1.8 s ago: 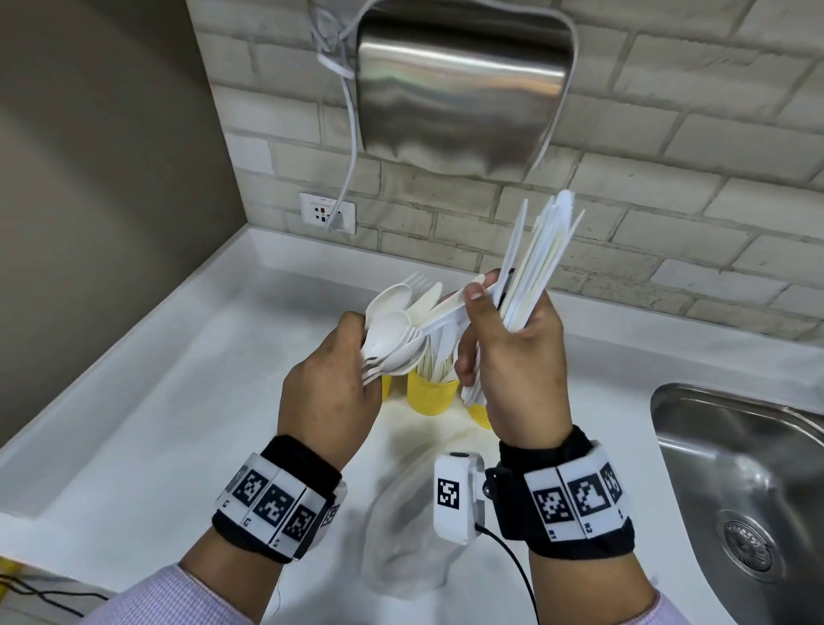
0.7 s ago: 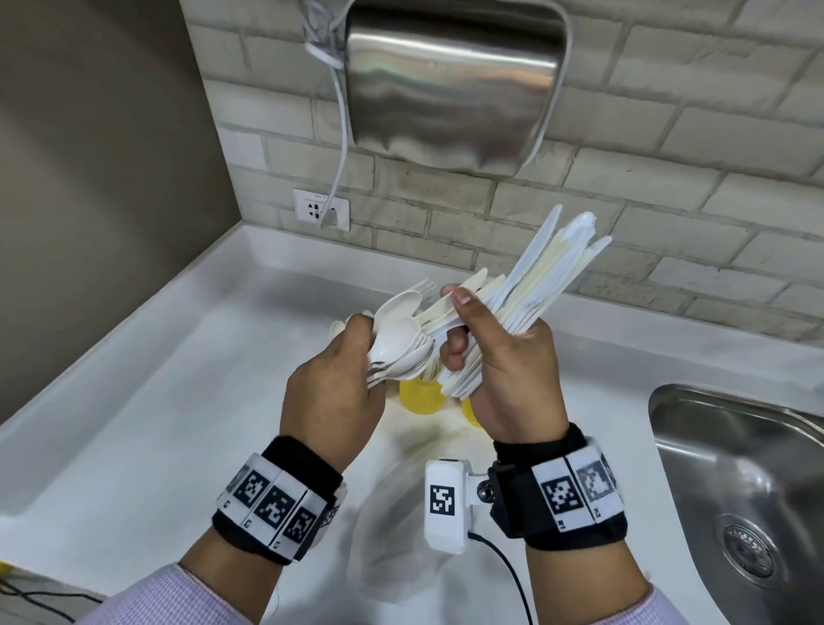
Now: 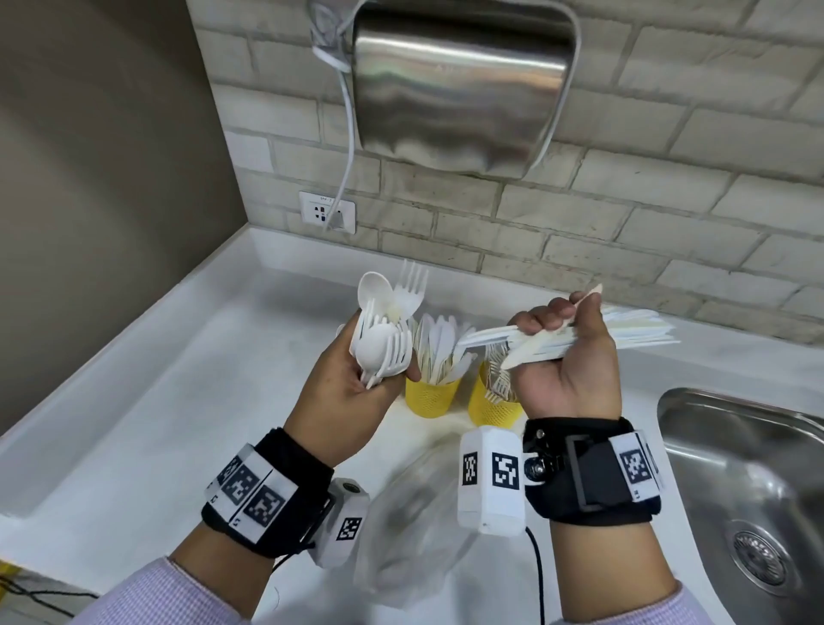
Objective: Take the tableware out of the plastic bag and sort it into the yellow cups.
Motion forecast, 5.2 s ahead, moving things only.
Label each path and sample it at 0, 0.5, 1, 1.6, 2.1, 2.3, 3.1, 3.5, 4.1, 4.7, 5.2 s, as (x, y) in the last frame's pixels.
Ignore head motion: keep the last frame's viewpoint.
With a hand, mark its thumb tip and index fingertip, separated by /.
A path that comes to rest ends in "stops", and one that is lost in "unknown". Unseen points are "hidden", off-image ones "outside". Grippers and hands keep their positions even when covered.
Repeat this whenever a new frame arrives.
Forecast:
bunch of white plastic knives: (573, 335) (600, 277) (512, 286) (611, 286) (641, 315) (637, 288) (572, 289) (565, 286) (434, 325) (554, 324) (504, 311)
bunch of white plastic spoons: (380, 339) (388, 340) (385, 350) (399, 355) (395, 352) (385, 352) (419, 377) (354, 338) (359, 370) (348, 351) (347, 348)
left hand: (394, 373)/(405, 365) (403, 370)/(416, 352) (399, 363)/(396, 323) (391, 378)/(402, 344) (411, 370)/(411, 343) (407, 378)/(416, 368) (386, 385)/(413, 346) (388, 342)/(401, 348) (395, 369)/(416, 361) (378, 353)/(396, 349) (378, 348)/(394, 346)
right hand: (587, 289)/(575, 298) (505, 263)/(507, 274) (442, 305)/(440, 310) (534, 256)/(497, 271) (636, 269)/(617, 272) (573, 255)/(581, 263) (504, 270)/(495, 320) (497, 262)/(500, 283) (390, 325)/(398, 330) (519, 293)/(512, 313) (472, 300)/(474, 332)

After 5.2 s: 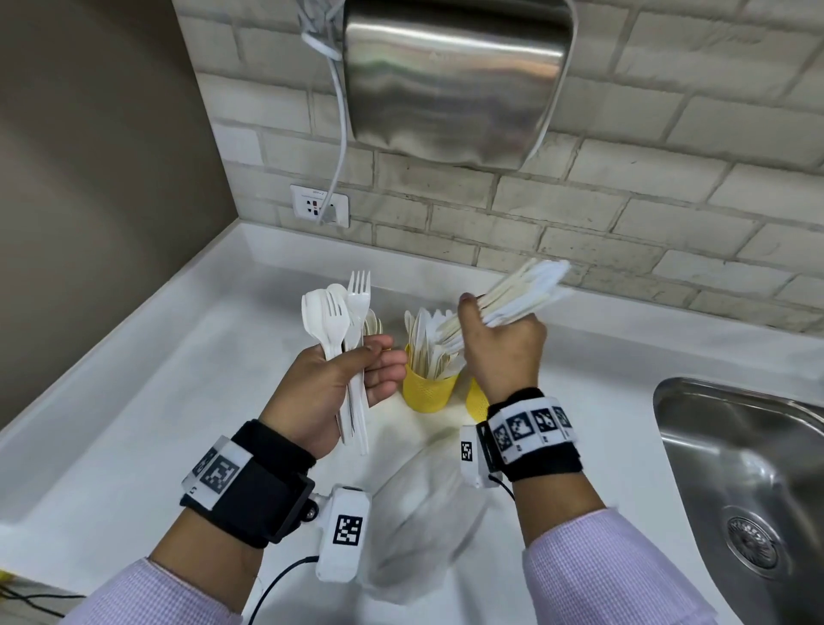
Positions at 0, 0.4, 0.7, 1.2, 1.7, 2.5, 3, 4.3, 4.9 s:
bunch of white plastic knives: (502, 305) (430, 314) (434, 320) (429, 329) hidden hidden hidden hidden hidden
bunch of white plastic spoons: (344, 345) (341, 344) (345, 342) (348, 343) (352, 338) (359, 335) (368, 340) (356, 320) (358, 319)
bunch of white plastic forks: hidden hidden hidden hidden hidden hidden hidden (440, 303) (414, 297)
left hand: (375, 345)/(391, 342) (375, 345)/(391, 345) (380, 347)/(394, 346) (383, 347)/(399, 345) (386, 344)/(401, 343) (395, 345)/(411, 341) (393, 356)/(409, 356) (381, 328)/(389, 338) (390, 344)/(398, 313)
right hand: (469, 294)/(472, 327) (415, 326)/(430, 337) (416, 329)/(428, 344) (408, 333)/(442, 307) (414, 331)/(428, 302) (440, 301)/(427, 286) (440, 314)/(437, 293) (459, 276)/(406, 306) (394, 297)/(374, 306)

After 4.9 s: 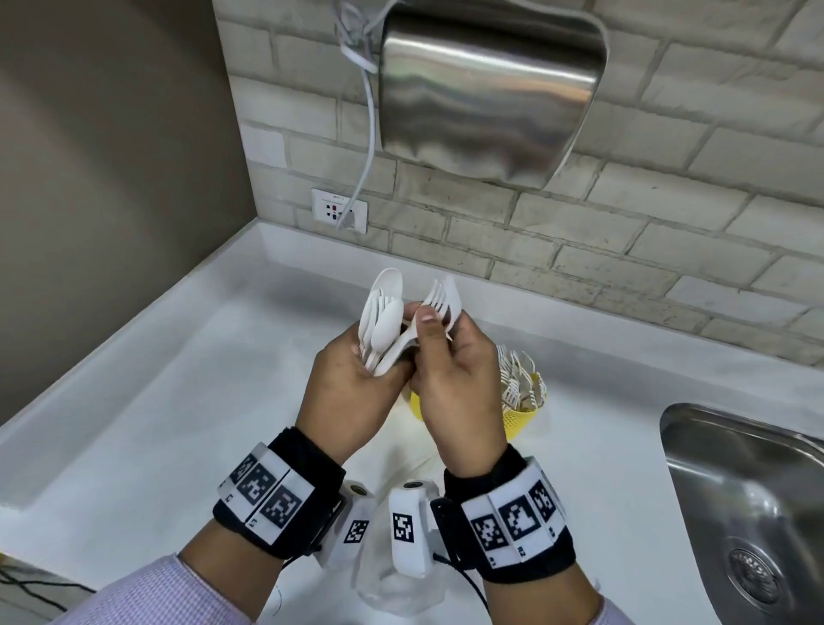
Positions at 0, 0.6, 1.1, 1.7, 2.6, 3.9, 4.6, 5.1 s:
bunch of white plastic spoons: (380, 327) (392, 345) (382, 341) (378, 339) (386, 338) (380, 330) (410, 340) (412, 342)
bunch of white plastic forks: (438, 309) (467, 329) (451, 321) (523, 297) (469, 327) (516, 308) (558, 319) (503, 310)
left hand: (410, 353)/(420, 323) (428, 358)/(418, 382) (438, 355)/(419, 381) (427, 346)/(396, 388) (431, 370)/(441, 337) (421, 339)/(413, 372) (436, 340)/(420, 369) (426, 366)/(427, 355)
right hand: (419, 308)/(397, 315) (480, 286)/(430, 309) (444, 311)/(400, 334) (526, 287)/(496, 325) (414, 349)/(420, 351) (469, 317)/(480, 342) (558, 287)/(538, 306) (455, 326)/(452, 344)

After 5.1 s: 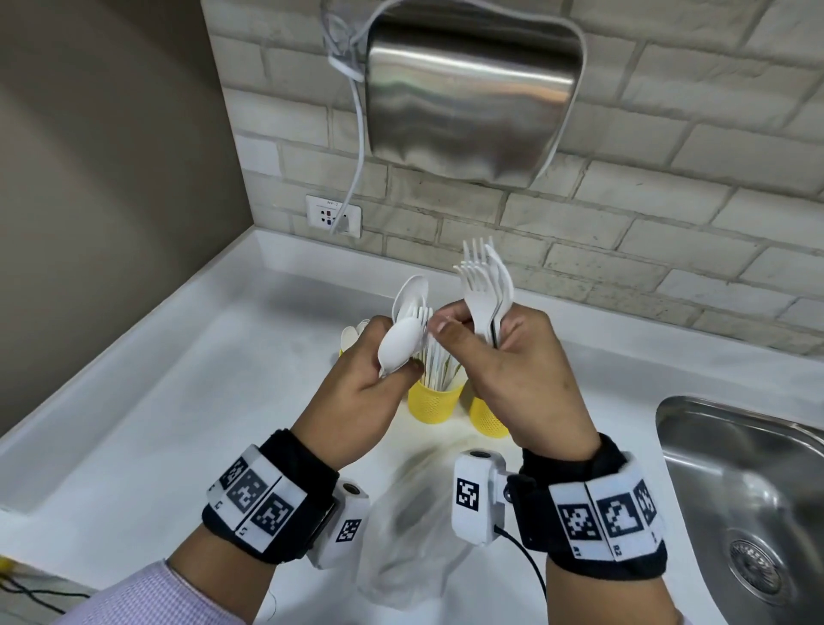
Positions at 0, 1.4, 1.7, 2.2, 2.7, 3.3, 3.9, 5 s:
bunch of white plastic spoons: (402, 338) (429, 345) (391, 328) (351, 331) (382, 350) (398, 372) (391, 380) (405, 367)
bunch of white plastic forks: (487, 303) (493, 315) (557, 321) (628, 325) (443, 334) (447, 333) (428, 331) (424, 328)
left hand: (416, 361)/(416, 350) (441, 379)/(419, 369) (420, 347)/(406, 366) (400, 335)/(360, 370) (420, 368)/(418, 385) (430, 393)/(431, 399) (427, 382)/(418, 409) (419, 377)/(407, 384)
right hand: (441, 320)/(439, 338) (476, 314)/(465, 317) (543, 300)/(548, 292) (595, 292)/(597, 323) (395, 349)/(397, 339) (409, 343)/(407, 343) (400, 345)/(403, 358) (426, 344)/(413, 307)

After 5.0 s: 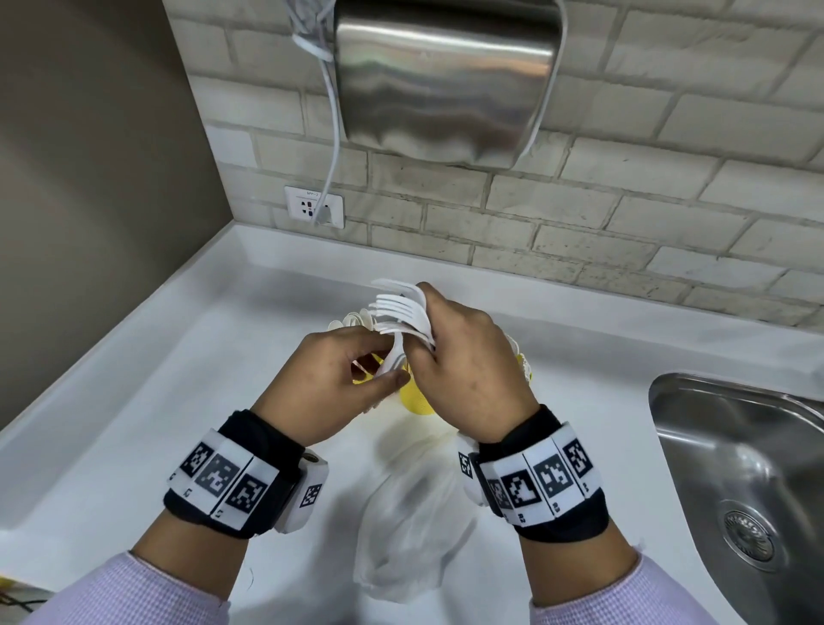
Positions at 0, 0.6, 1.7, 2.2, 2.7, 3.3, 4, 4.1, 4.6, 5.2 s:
bunch of white plastic spoons: (389, 361) (345, 321) hidden hidden hidden hidden hidden hidden hidden hidden
bunch of white plastic forks: (407, 320) (515, 327) (496, 344) (496, 346) (503, 342) (495, 353) (545, 371) (555, 371) (582, 364) (605, 339)
left hand: (404, 371)/(392, 378) (359, 329)/(357, 327) (384, 344)/(387, 307) (380, 342)/(358, 301) (460, 398)/(466, 385) (468, 401)/(490, 397) (536, 394)/(520, 401) (538, 397)/(530, 407) (533, 410)/(515, 364) (483, 401)/(499, 388)
right hand: (409, 336)/(395, 298) (483, 302)/(472, 354) (470, 328)/(462, 369) (467, 333)/(462, 373) (480, 320)/(444, 347) (498, 322)/(515, 288) (532, 359)/(533, 380) (547, 355)/(558, 389) (590, 330)/(571, 358) (629, 319)/(610, 334)

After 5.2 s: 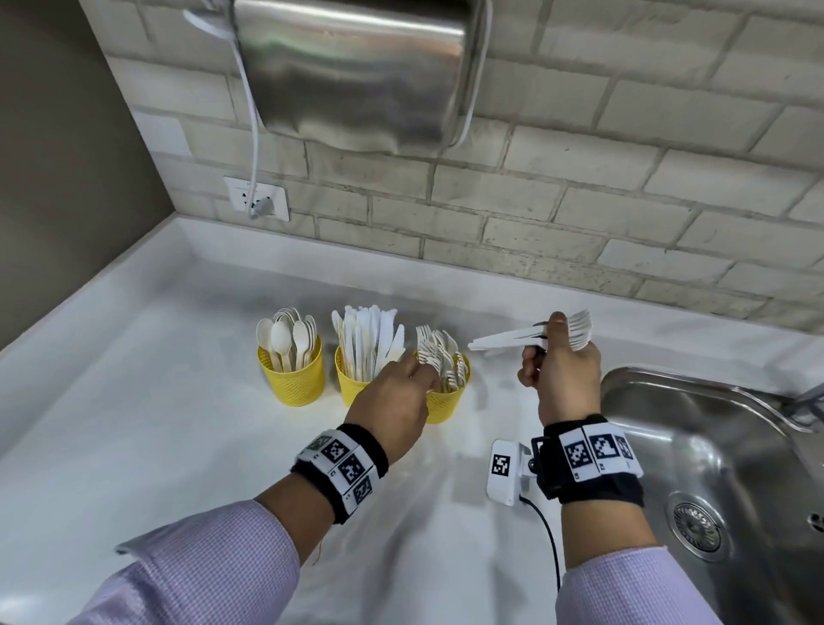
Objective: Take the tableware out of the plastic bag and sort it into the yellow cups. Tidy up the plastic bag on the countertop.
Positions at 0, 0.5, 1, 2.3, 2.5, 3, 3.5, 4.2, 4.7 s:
bunch of white plastic forks: (534, 336) (518, 357) (490, 347) (436, 340) hidden hidden hidden hidden hidden
yellow cup: (354, 384) (354, 384) (354, 384) (354, 384) (354, 384) (378, 379) (374, 389) (370, 397) (364, 395)
left hand: (415, 401)/(433, 387) (415, 400)/(428, 396) (416, 399)/(428, 394) (417, 382)/(423, 374) (408, 380)/(410, 386) (384, 379)/(389, 365) (364, 390)/(371, 381) (358, 402)/(354, 391) (324, 496)/(320, 467)
right hand: (559, 316)/(539, 332) (535, 348)/(519, 358) (504, 323)/(495, 340) (443, 348)/(457, 324) (421, 345)/(446, 311) (435, 369)/(466, 310) (421, 397)/(468, 334) (427, 403)/(471, 343) (464, 435)/(483, 393)

